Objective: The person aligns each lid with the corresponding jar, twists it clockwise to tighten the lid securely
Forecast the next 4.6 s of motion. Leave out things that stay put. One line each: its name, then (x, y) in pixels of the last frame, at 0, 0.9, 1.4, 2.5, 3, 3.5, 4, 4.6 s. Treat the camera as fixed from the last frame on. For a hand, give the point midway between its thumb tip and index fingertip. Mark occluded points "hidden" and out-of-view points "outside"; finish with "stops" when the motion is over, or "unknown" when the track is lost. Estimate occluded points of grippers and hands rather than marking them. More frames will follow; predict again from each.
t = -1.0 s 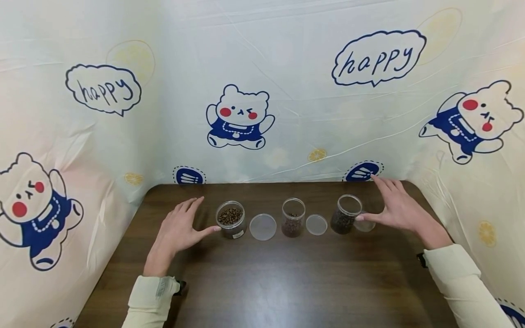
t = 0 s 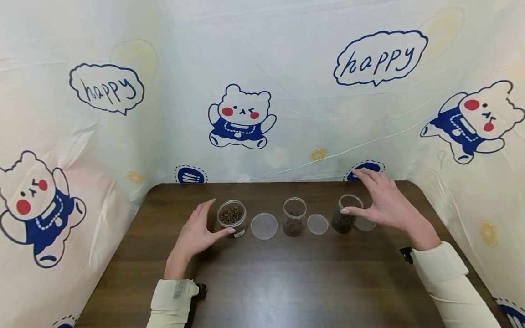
left hand: (215, 214) (223, 215) stops
right hand: (342, 192) (314, 197) (295, 208) (250, 231) (243, 232) (242, 231) (244, 226) (248, 225)

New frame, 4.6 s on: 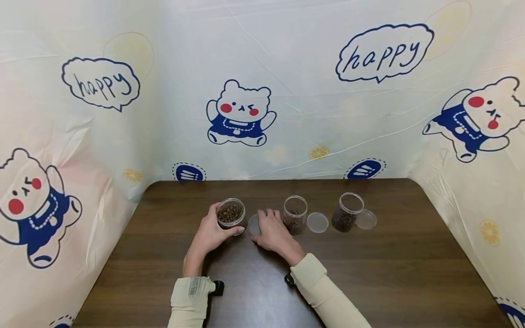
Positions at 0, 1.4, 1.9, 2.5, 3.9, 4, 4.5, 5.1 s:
wide clear jar of coffee beans: (231, 217) (225, 216) (229, 222) (246, 230) (290, 254) stops
large clear plastic lid: (261, 225) (258, 227) (263, 239) (285, 247) (321, 257) stops
left hand: (224, 215) (220, 214) (225, 221) (243, 229) (287, 255) stops
right hand: (247, 224) (247, 227) (253, 238) (277, 246) (313, 256) (312, 257) (318, 261) (313, 258)

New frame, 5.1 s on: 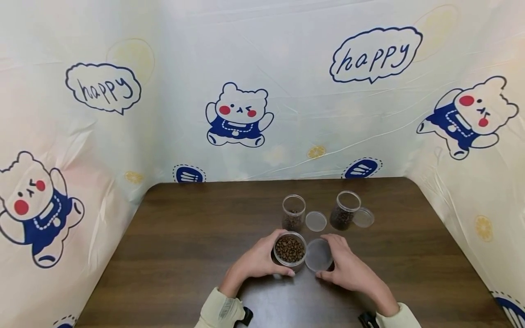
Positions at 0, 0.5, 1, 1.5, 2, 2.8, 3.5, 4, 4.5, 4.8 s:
large clear plastic lid: (318, 255) (313, 256) (313, 254) (312, 249) (300, 246) (290, 248) stops
right hand: (311, 255) (302, 256) (303, 254) (301, 248) (290, 246) (279, 249) stops

